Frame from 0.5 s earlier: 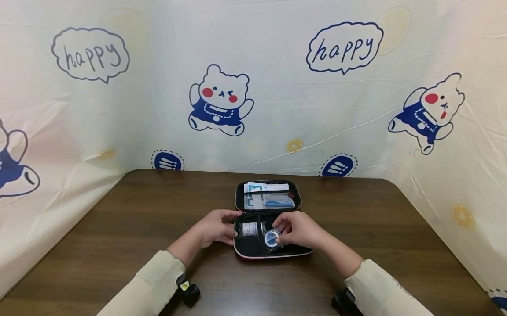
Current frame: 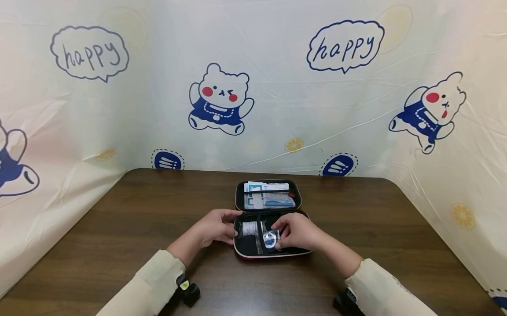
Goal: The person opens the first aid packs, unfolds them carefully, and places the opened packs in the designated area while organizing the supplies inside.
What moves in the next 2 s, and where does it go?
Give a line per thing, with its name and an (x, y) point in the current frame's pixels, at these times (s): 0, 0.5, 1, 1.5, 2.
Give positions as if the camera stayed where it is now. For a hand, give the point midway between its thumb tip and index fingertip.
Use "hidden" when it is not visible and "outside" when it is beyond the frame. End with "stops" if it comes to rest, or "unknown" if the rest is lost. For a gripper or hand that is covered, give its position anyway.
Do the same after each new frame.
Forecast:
tape roll in clear plastic wrapper: (269, 239) (266, 241) (260, 242) (254, 243) (252, 243)
right hand: (267, 240) (263, 240) (261, 239) stops

